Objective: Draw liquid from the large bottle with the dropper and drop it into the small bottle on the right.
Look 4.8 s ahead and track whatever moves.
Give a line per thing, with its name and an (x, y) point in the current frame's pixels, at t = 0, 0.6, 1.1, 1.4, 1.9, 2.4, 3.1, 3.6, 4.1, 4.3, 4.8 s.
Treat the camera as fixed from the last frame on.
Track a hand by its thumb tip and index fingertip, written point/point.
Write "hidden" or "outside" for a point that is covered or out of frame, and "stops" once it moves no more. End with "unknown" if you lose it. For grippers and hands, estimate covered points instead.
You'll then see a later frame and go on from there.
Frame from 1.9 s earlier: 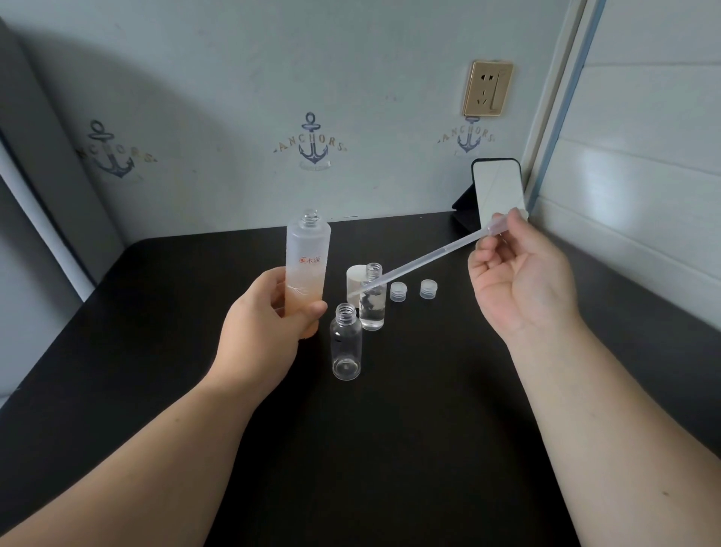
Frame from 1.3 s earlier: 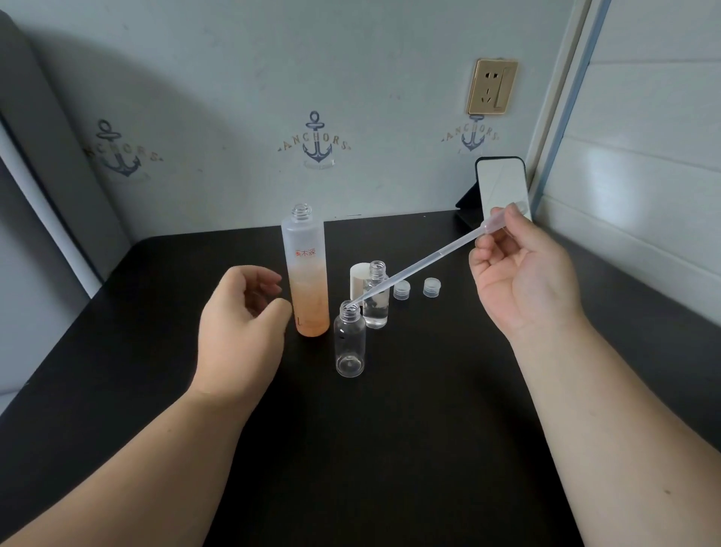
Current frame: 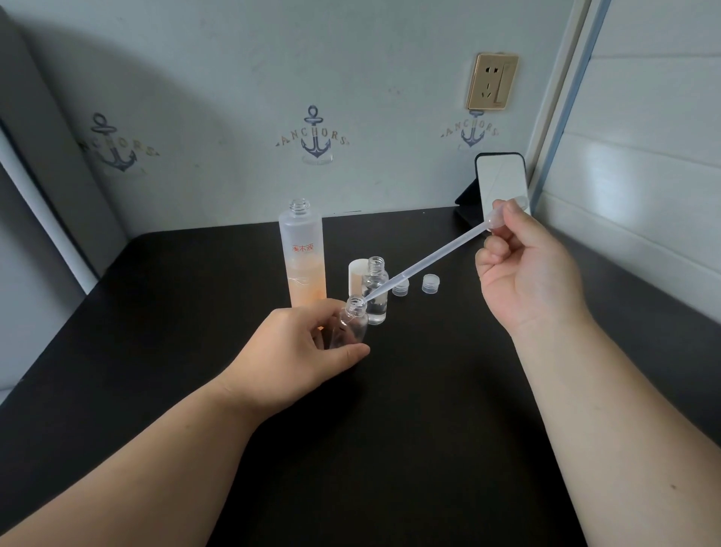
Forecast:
large frosted orange bottle: (304, 267) (304, 267) (304, 267) (304, 267) (304, 267) (304, 268) (313, 268) (322, 279) (329, 280) (325, 279) (319, 277)
clear plastic dropper: (440, 253) (441, 253) (445, 247) (451, 245) (453, 243) (437, 215) (449, 216) (425, 235) (369, 264) (374, 258) (414, 234)
left hand: (363, 348)/(357, 330) (365, 349)/(358, 325) (370, 351)/(361, 330) (375, 359)/(359, 335) (287, 289)/(289, 279) (319, 291)/(303, 265) (313, 299)/(303, 263) (310, 307)/(304, 267) (314, 309)/(309, 267) (313, 307)/(304, 267) (309, 305)/(298, 265)
right hand: (498, 210)/(492, 207) (497, 210)/(493, 207) (500, 207)/(494, 203) (511, 206)/(499, 206) (513, 209)/(501, 210) (507, 206)/(497, 211) (516, 202)/(507, 205) (478, 212)/(473, 210) (415, 246)/(411, 240) (425, 243)/(415, 234) (469, 214)/(460, 217)

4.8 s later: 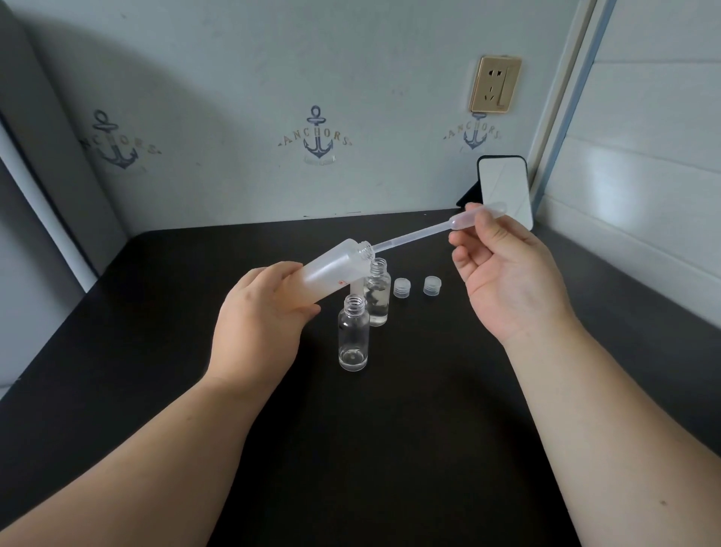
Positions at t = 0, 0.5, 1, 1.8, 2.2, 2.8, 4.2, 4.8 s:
large frosted orange bottle: (321, 277) (285, 257) (265, 258) stops
clear plastic dropper: (417, 236) (443, 218) (441, 222) (448, 248) (450, 249) (445, 254) (451, 250) (452, 246)
left hand: (310, 306)/(300, 266) (296, 285)/(274, 259) (289, 276)/(252, 257) (368, 348)/(357, 314) (363, 345)/(365, 321) (363, 348)/(362, 325) (369, 353)/(366, 327) (361, 338)/(355, 307)
right hand: (473, 217)/(464, 219) (513, 211)/(503, 218) (510, 210)/(498, 217) (510, 213)/(496, 216) (509, 212)/(494, 214) (504, 212)/(495, 214) (510, 209)/(496, 208) (514, 211)/(499, 214)

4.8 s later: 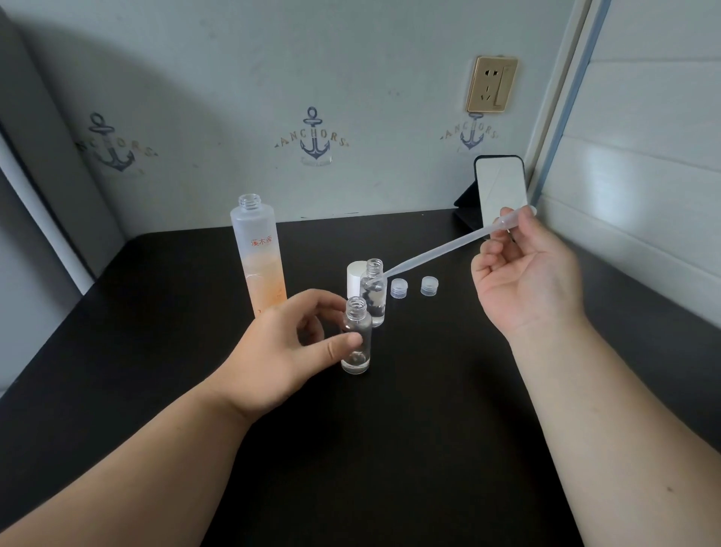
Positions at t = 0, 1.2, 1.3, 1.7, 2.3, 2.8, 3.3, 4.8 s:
large frosted orange bottle: (261, 262) (298, 264) (300, 265) (306, 270) (321, 279) (325, 282) (318, 281) (276, 265)
clear plastic dropper: (448, 246) (435, 214) (437, 216) (447, 222) (403, 246) (368, 264) (405, 242) (445, 253)
left hand: (357, 339)/(351, 308) (307, 291)/(289, 261) (309, 292)/(295, 263) (305, 299)/(296, 265) (308, 309)/(299, 265) (311, 311)/(303, 266) (307, 308)/(298, 264) (267, 283)/(247, 255)
right hand: (510, 211)/(495, 214) (506, 208)/(497, 215) (506, 209)/(497, 214) (511, 209)/(503, 213) (453, 226)/(448, 224) (418, 247)/(411, 240) (459, 221)/(451, 223) (504, 213)/(493, 217)

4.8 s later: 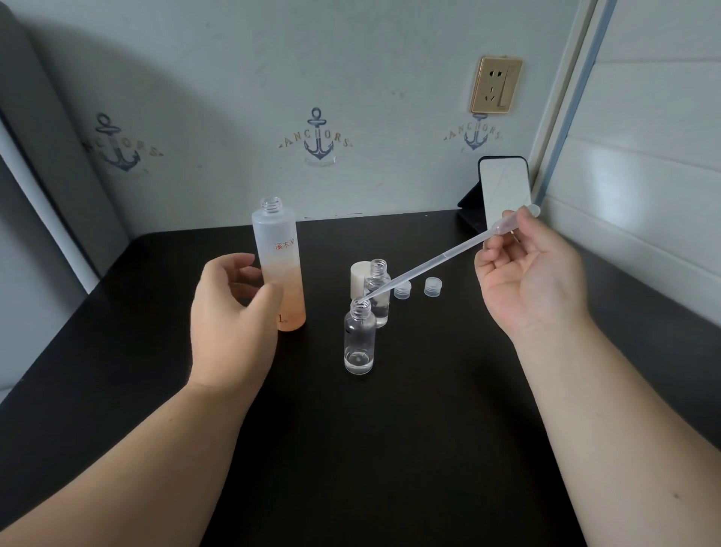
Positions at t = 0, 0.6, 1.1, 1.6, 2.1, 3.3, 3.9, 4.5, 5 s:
large frosted orange bottle: (281, 266) (281, 266) (281, 266) (281, 266) (281, 266) (281, 266) (281, 266) (308, 269) (314, 273)
clear plastic dropper: (448, 254) (450, 253) (452, 252) (448, 256) (448, 257) (442, 237) (440, 231) (441, 218) (448, 224)
left hand: (271, 283)/(251, 255) (369, 358)/(369, 332) (368, 356)/(358, 332) (369, 357)/(358, 330) (370, 356)/(357, 331) (273, 283)/(272, 277) (303, 291)/(281, 274) (317, 298)/(306, 270) (308, 303)/(299, 268)

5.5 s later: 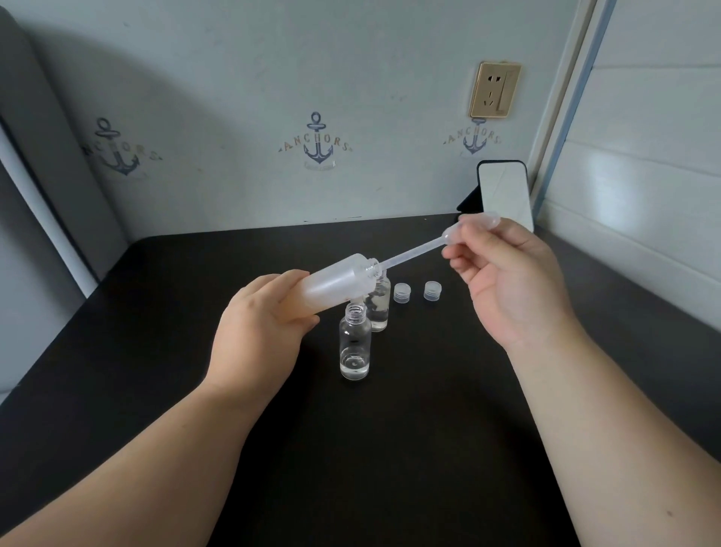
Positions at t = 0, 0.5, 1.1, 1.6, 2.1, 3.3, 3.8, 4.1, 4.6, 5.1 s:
large frosted orange bottle: (324, 289) (329, 292) (326, 289) (310, 276) (287, 269) (281, 271) stops
clear plastic dropper: (412, 253) (371, 280) (385, 267) (444, 229) (447, 251) (445, 258) (447, 256) (448, 256) (443, 257) (441, 259)
left hand: (309, 319)/(312, 279) (312, 320)/(312, 277) (311, 319)/(311, 277) (303, 306)/(296, 275) (306, 295)/(281, 273) (316, 320)/(322, 304) (368, 357)/(359, 344) (358, 356)/(362, 339) (357, 355)/(358, 335) (356, 356)/(361, 332)
right hand: (461, 230)/(460, 228) (417, 257)/(412, 251) (441, 242)/(429, 242) (506, 216)/(498, 221) (506, 222)/(504, 230) (499, 220)/(492, 224) (500, 218)/(494, 222) (500, 214)/(498, 218) (496, 219)/(494, 218) (495, 222)/(493, 219)

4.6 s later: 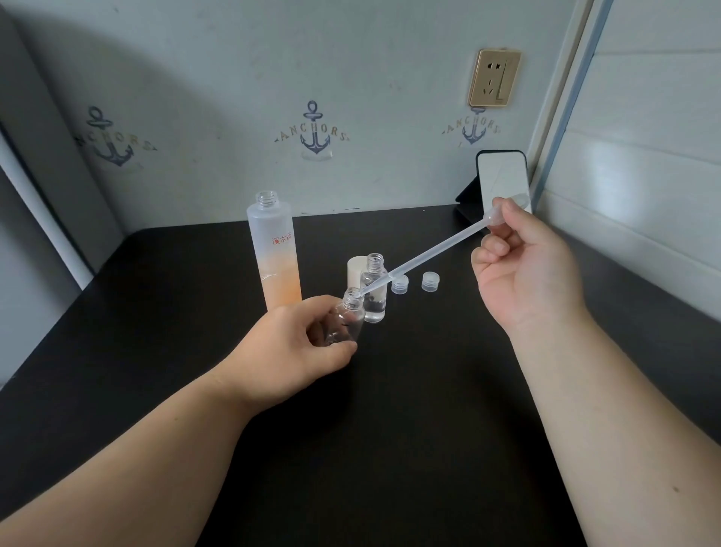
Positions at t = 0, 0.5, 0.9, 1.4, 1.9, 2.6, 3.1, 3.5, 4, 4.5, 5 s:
large frosted orange bottle: (276, 261) (276, 261) (276, 261) (276, 261) (276, 261) (304, 265) (315, 276) (323, 280) (327, 280) (317, 277) (296, 258)
clear plastic dropper: (440, 247) (439, 249) (442, 246) (447, 244) (436, 226) (438, 215) (435, 228) (389, 254) (362, 269) (403, 239) (445, 217)
left hand: (354, 345)/(355, 325) (353, 346)/(358, 322) (362, 353)/(354, 334) (270, 277)/(261, 264) (299, 278)/(276, 264) (313, 293)/(307, 267) (304, 301)/(300, 264) (311, 303)/(305, 261) (313, 306)/(305, 262) (308, 302)/(299, 264) (300, 285)/(291, 265)
right hand: (494, 207)/(493, 206) (493, 211)/(491, 208) (499, 210)/(488, 209) (505, 206)/(492, 209) (499, 207)/(494, 216) (503, 205)/(493, 209) (493, 209)/(493, 208) (436, 233)/(431, 226) (408, 253)/(399, 244) (458, 217)/(449, 220) (509, 207)/(502, 213)

